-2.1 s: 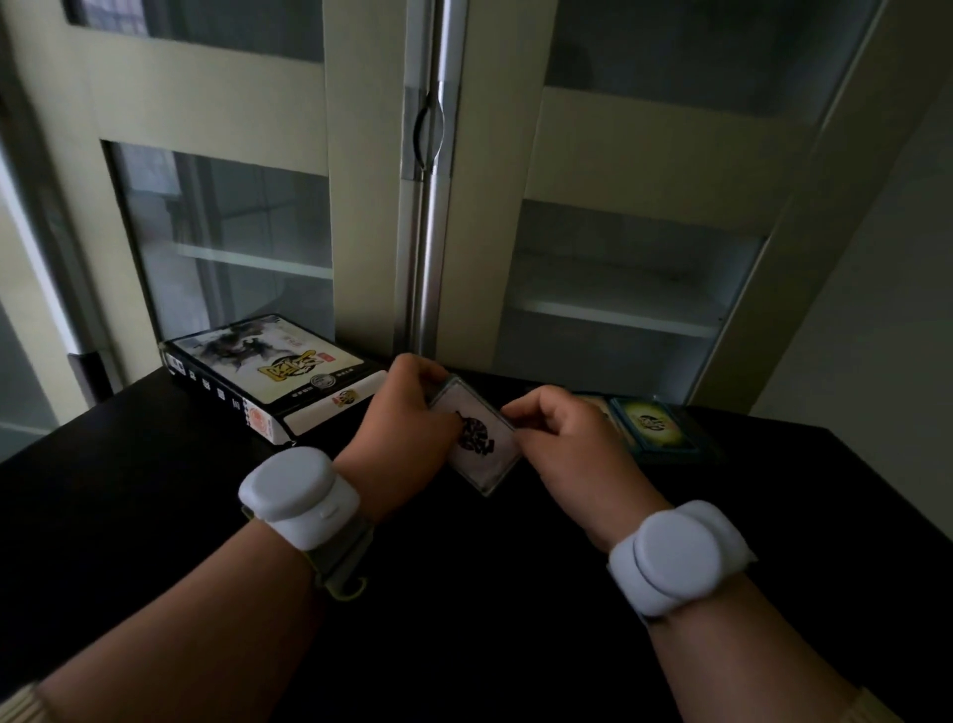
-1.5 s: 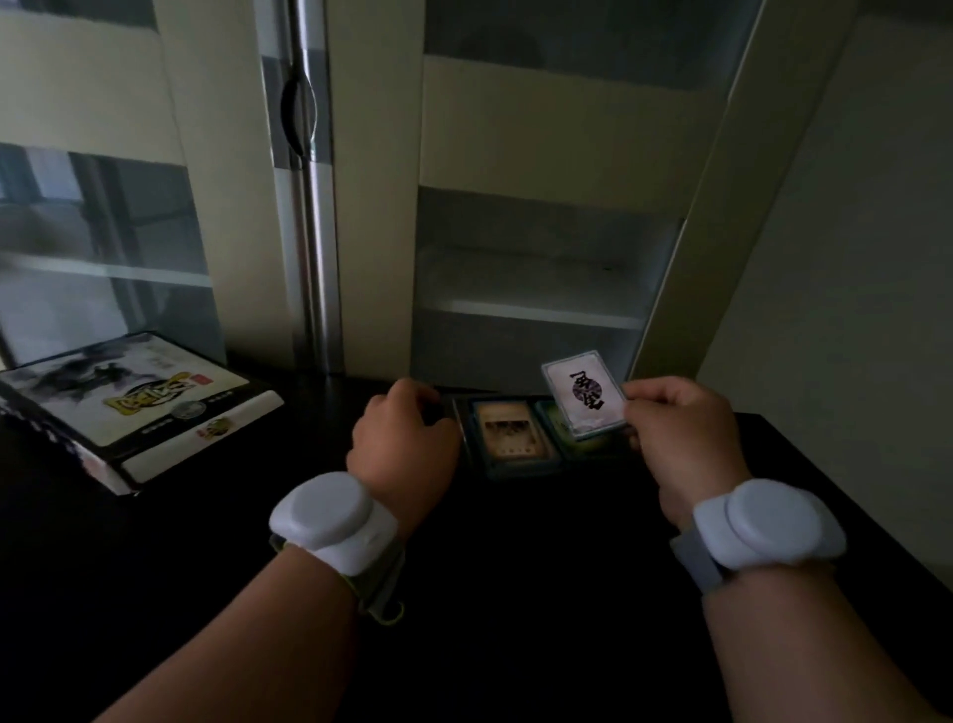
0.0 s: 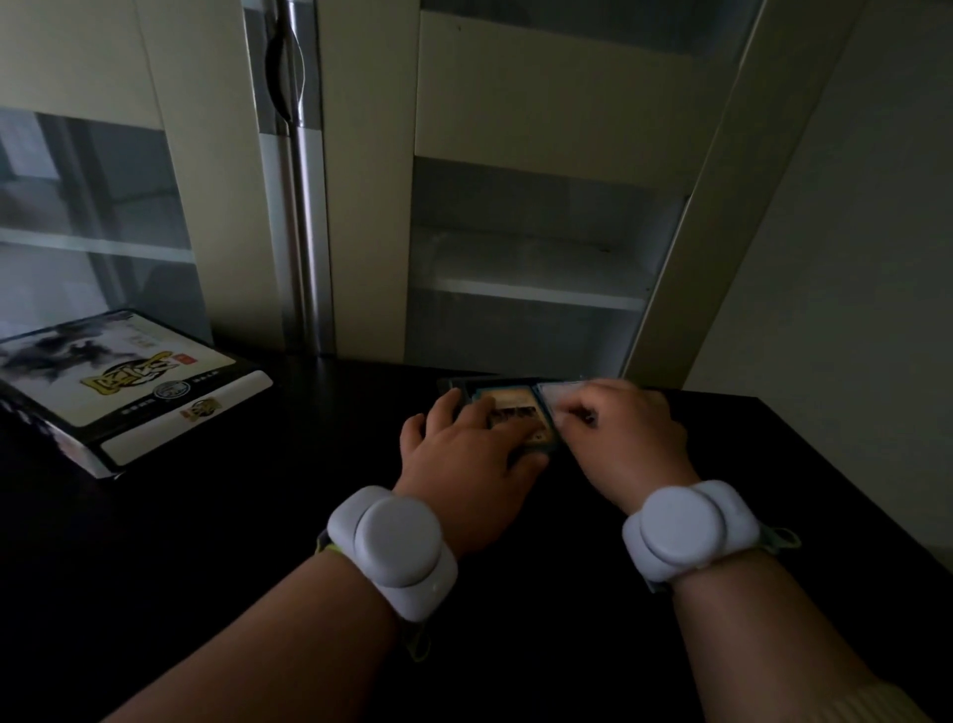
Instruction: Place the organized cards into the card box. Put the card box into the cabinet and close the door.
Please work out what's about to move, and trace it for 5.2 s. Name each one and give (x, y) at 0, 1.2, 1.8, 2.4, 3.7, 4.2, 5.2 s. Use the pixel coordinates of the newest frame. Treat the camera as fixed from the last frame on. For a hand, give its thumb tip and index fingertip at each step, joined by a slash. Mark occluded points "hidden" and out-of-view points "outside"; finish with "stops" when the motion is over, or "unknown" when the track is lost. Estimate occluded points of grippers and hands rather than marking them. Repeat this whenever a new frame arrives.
white-backed game cards: (567, 398) (578, 410) (578, 410) (514, 412) (501, 413) stops
printed cardboard card box: (122, 388) (122, 388) (122, 388) (122, 388) (122, 388) (97, 377) (130, 310)
left hand: (543, 447)/(536, 406) (531, 426)/(504, 367) (454, 391)/(432, 363) (466, 423)/(465, 413) (342, 416)/(310, 343) (146, 443)/(134, 384) (78, 377)/(55, 316)
right hand: (553, 409)/(551, 406) (626, 406)/(609, 385) (577, 410)/(566, 390) (499, 411)/(506, 396) (548, 412)/(542, 377) (203, 434)/(168, 371) (216, 376)/(192, 350)

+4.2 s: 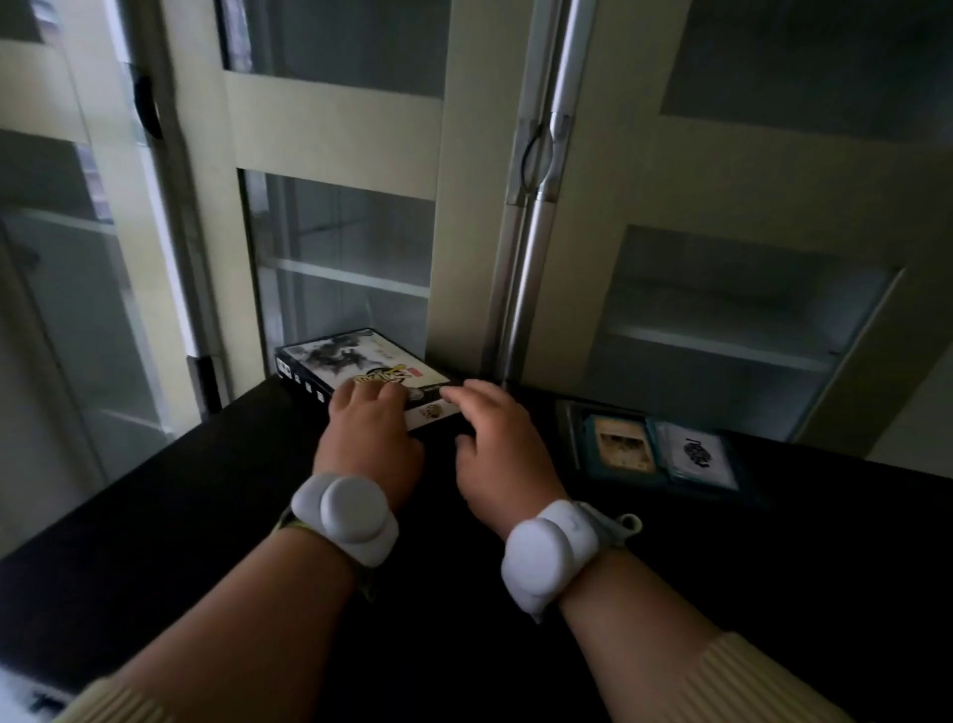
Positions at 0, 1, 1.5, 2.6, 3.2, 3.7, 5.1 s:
white-backed game cards: (697, 455) (697, 455) (697, 455) (697, 455) (697, 455) (651, 438) (604, 407)
clear plastic tray with cards: (658, 452) (658, 452) (658, 452) (658, 452) (639, 445) (610, 434) (557, 412)
printed cardboard card box: (366, 379) (403, 331) (364, 366) (388, 364) (372, 364) (374, 366) (391, 366)
left hand: (411, 433)/(401, 388) (401, 380)/(390, 335) (406, 366)/(399, 339) (411, 389)/(395, 349) (434, 405)/(404, 357) (402, 395)/(401, 354) (439, 426)/(421, 362)
right hand: (465, 433)/(441, 382) (464, 389)/(452, 368) (448, 403)/(452, 371) (528, 358)/(550, 310) (735, 479)/(724, 468) (689, 463)/(667, 468) (635, 415)/(610, 412)

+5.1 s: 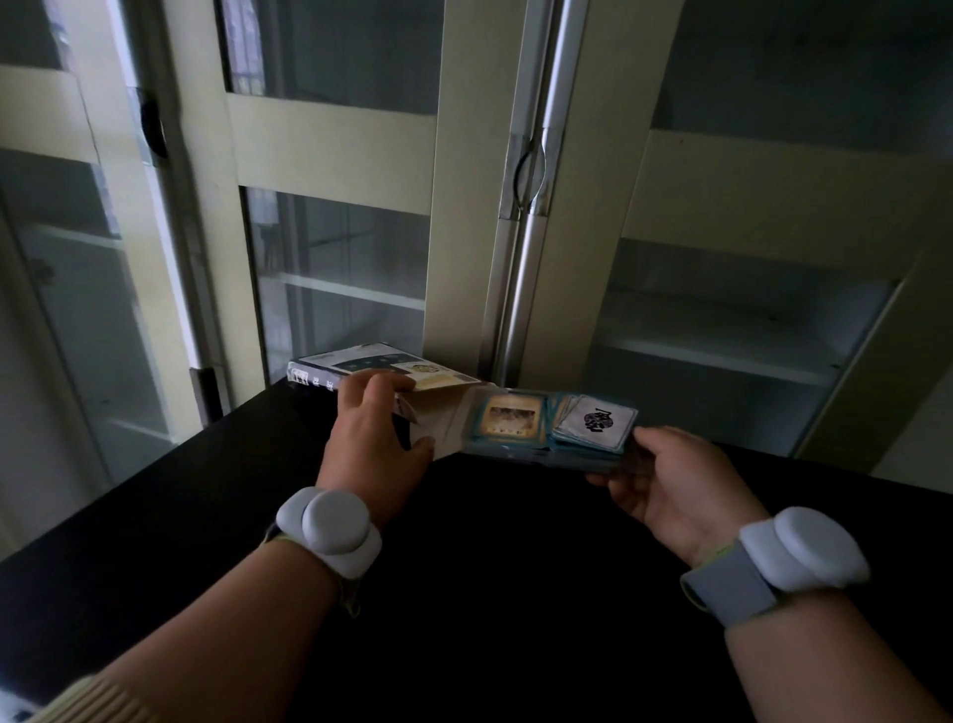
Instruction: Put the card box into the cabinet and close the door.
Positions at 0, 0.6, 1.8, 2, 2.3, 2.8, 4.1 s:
white-backed game cards: (596, 422) (571, 406) (492, 432) (485, 434) (476, 430) (483, 434) (493, 427)
clear plastic tray with cards: (548, 426) (527, 410) (506, 429) (501, 432) (495, 436) (497, 441) (508, 438)
printed cardboard card box: (383, 380) (382, 373) (362, 389) (360, 396) (371, 396) stops
left hand: (429, 440)/(411, 376) (433, 441)/(420, 376) (429, 443)/(423, 392) (430, 444)/(422, 387) (433, 443)/(431, 383) (438, 449)/(448, 405) (498, 445)/(494, 412)
right hand: (628, 431)/(602, 427) (600, 419)/(590, 420) (560, 433)/(556, 440) (563, 439)/(559, 443) (542, 445)/(539, 453) (539, 450)/(534, 458) (528, 455)/(527, 460)

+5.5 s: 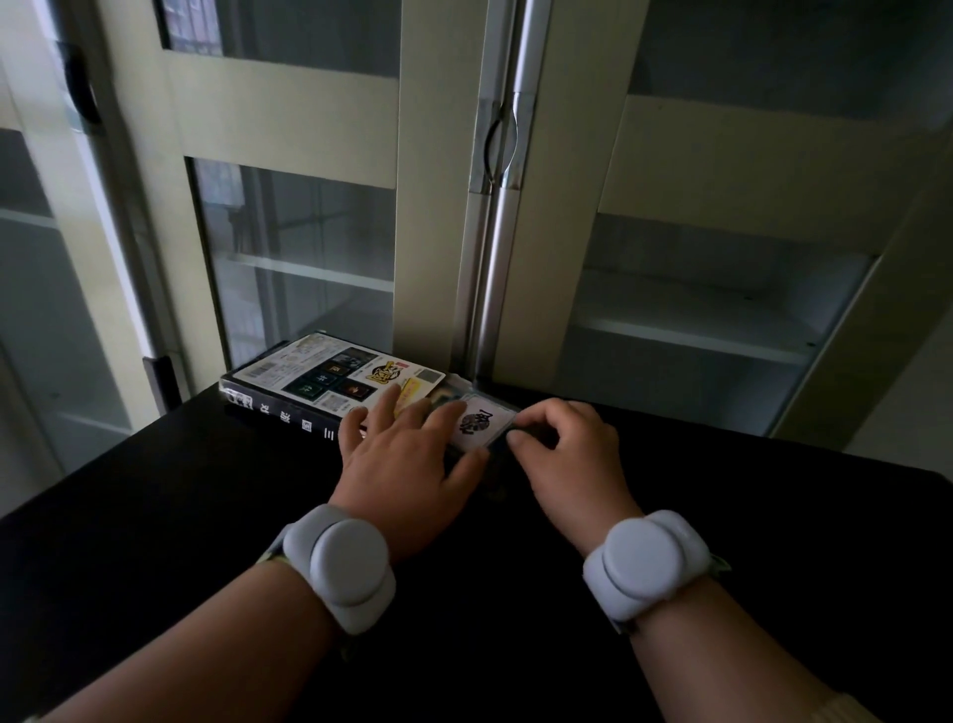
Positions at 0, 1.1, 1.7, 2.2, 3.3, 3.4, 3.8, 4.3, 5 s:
white-backed game cards: (475, 422) (473, 424) (473, 421) (478, 415) (487, 430) (485, 430) (492, 444) hidden hidden
clear plastic tray with cards: (476, 429) (460, 432) (456, 429) (462, 425) (478, 442) (479, 444) (495, 454) hidden hidden
printed cardboard card box: (331, 388) (328, 387) (327, 388) (328, 394) (359, 396) (364, 396) (397, 403) (414, 406) (423, 406)
left hand: (485, 441)/(467, 390) (421, 424)/(363, 417) (383, 435)/(372, 418) (402, 442)/(396, 417) (424, 439)/(425, 411) (429, 442)/(430, 413) (459, 467)/(463, 436) (472, 471)/(474, 445) (456, 474)/(458, 447)
right hand: (509, 431)/(511, 427) (519, 441)/(536, 422) (520, 448)/(545, 413) (527, 432)/(549, 405) (544, 444)/(499, 434) (541, 442)/(495, 430) (533, 442)/(495, 424) (501, 434)/(520, 404) (539, 430)/(538, 402)

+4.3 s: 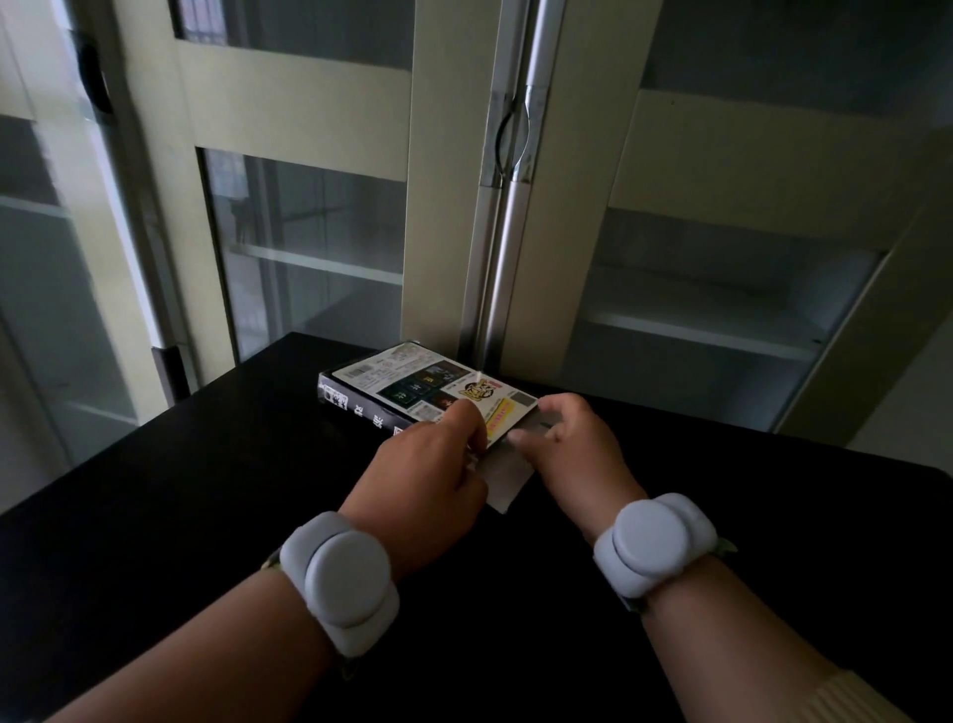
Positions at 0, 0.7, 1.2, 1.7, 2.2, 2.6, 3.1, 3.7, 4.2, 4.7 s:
left hand: (484, 461)/(486, 436) (467, 464)/(470, 438) (439, 431)/(421, 423) (440, 483)/(433, 428) (434, 466)/(429, 425) (420, 461)/(416, 422) (428, 452)/(410, 419) (422, 438)/(401, 407) (434, 451)/(407, 408) (430, 446)/(400, 398)
right hand: (510, 426)/(529, 397) (548, 422)/(547, 394) (553, 454)/(524, 411) (541, 456)/(531, 425) (530, 453)/(526, 425) (511, 442)/(512, 422) (507, 426)/(514, 412) (498, 421)/(505, 412) (491, 418)/(501, 409) (466, 442)/(491, 417)

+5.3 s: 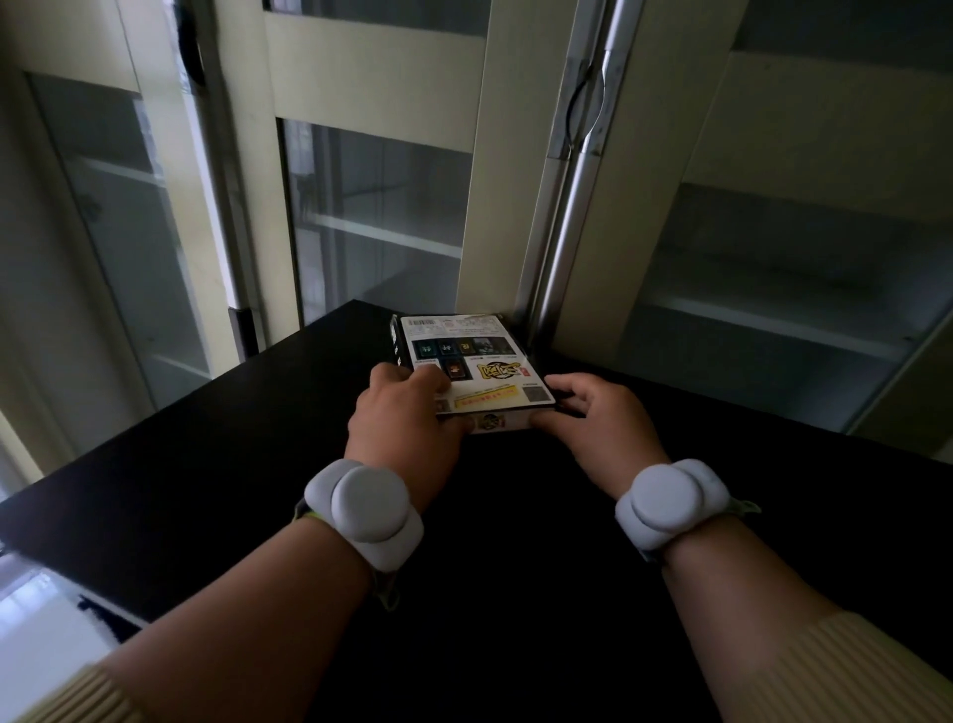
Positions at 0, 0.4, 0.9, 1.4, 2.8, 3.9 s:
printed cardboard card box: (471, 370) (474, 371) (459, 366) (298, 324) outside outside
glass-paneled cabinet door: (112, 158) (112, 158) (112, 158) (112, 158) (112, 158) outside
left hand: (471, 415)/(447, 371) (496, 423)/(430, 351) (462, 416)/(418, 344) (275, 399)/(238, 300) outside outside
right hand: (529, 414)/(539, 372) (528, 420)/(549, 362) (528, 371)/(524, 373) (350, 329)/(318, 346) outside outside

